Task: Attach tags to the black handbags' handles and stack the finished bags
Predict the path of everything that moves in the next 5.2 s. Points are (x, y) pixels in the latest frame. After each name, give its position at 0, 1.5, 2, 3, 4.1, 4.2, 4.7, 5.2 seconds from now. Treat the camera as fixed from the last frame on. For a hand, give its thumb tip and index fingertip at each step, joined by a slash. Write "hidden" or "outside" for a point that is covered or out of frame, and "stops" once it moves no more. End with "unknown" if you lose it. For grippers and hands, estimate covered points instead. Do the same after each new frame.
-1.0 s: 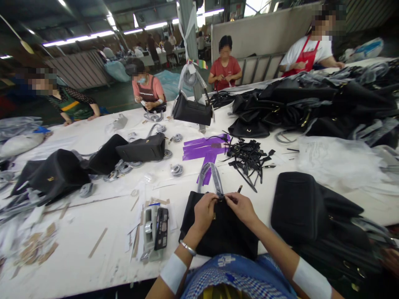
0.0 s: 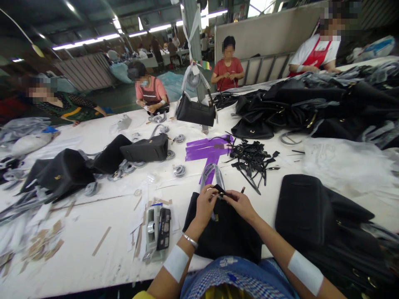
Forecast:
left hand: (216, 195)/(218, 192) (220, 200)/(222, 196) (215, 209)/(213, 207) (174, 210)/(174, 203) (208, 220)/(204, 215) (211, 223)/(207, 218) (213, 222)/(209, 216) (212, 218)/(211, 214)
right hand: (225, 197)/(222, 194) (224, 196)/(223, 193) (222, 205)/(220, 210) (214, 211)/(213, 213) (222, 203)/(220, 201) (221, 203)/(220, 201) (219, 204)/(218, 203) (218, 206)/(217, 205)

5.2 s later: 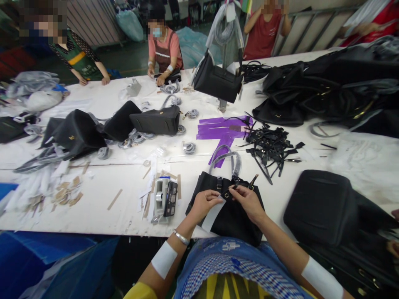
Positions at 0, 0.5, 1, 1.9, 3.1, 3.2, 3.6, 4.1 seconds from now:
white paper strip: (213, 214) (216, 213) (220, 209) (224, 199) (227, 187) (227, 187) (227, 190) hidden
left hand: (223, 200)/(221, 196) (226, 201)/(224, 195) (228, 192)/(227, 193) (228, 183)/(226, 184) (226, 196)/(230, 195) (226, 196)/(229, 195) (226, 192)/(226, 192) unknown
right hand: (231, 190)/(228, 189) (227, 196)/(225, 195) (230, 189)/(227, 190) (233, 183)/(228, 183) (230, 186)/(227, 188) (230, 187)/(227, 188) (227, 189)/(226, 189) (179, 211)/(180, 211)

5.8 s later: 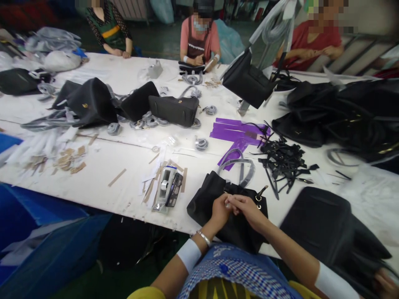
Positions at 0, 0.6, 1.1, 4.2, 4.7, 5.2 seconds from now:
black handbag with wrapped handles: (302, 130) (302, 130) (302, 130) (302, 130) (308, 123) (314, 139)
white paper strip: (228, 200) (231, 202) (236, 202) hidden hidden hidden
left hand: (234, 203)/(235, 202) (235, 203)/(238, 202) (237, 204)/(236, 207) (240, 175)/(239, 183) (243, 158)/(237, 163) (250, 158)/(245, 159)
right hand: (230, 198)/(227, 204) (238, 199)/(238, 208) (238, 203)/(235, 205) (303, 147)/(303, 145) (305, 129)/(304, 130) (336, 143)/(332, 144)

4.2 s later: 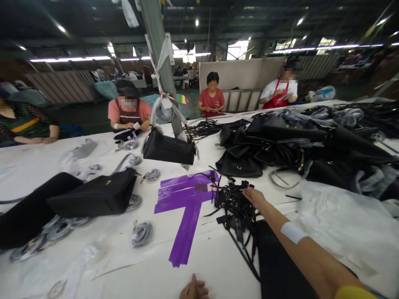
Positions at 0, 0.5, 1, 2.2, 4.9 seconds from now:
black handbag with wrapped handles: (239, 164) (241, 159) (243, 194) outside hidden
left hand: (200, 268)/(204, 283) (200, 229)/(199, 232) (184, 269)/(186, 257) outside (136, 186)/(139, 182)
right hand: (247, 188)/(246, 186) (242, 165)/(242, 166) (260, 198)/(259, 197) outside unknown

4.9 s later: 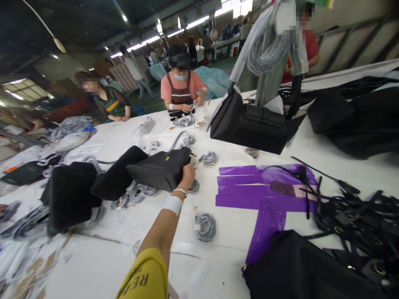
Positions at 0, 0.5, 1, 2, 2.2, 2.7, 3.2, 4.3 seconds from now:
left hand: (194, 170)/(196, 166) (201, 198)/(193, 190) (200, 284)/(198, 261) outside outside unknown

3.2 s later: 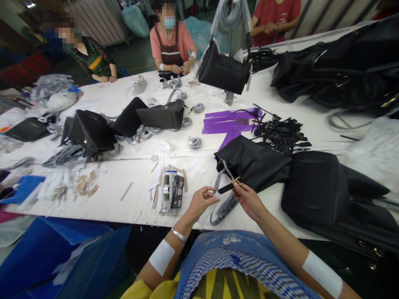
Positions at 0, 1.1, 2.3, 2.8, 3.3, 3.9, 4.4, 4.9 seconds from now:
white paper strip: (213, 194) (219, 198) (222, 208) (223, 209) (222, 204) (223, 199) (231, 183) (236, 173)
left hand: (220, 199)/(216, 191) (226, 192)/(222, 188) (231, 189)/(226, 184) (234, 192)/(229, 187) (233, 188)/(230, 187) (232, 182)/(230, 183) (238, 172)/(236, 175) (240, 163)/(238, 169)
right hand: (235, 185)/(233, 182) (232, 183)/(230, 187) (234, 178)/(233, 180) (235, 178)/(233, 179) (236, 178)/(233, 180) (236, 174)/(233, 177) (241, 168)/(237, 170) (233, 176)/(232, 173)

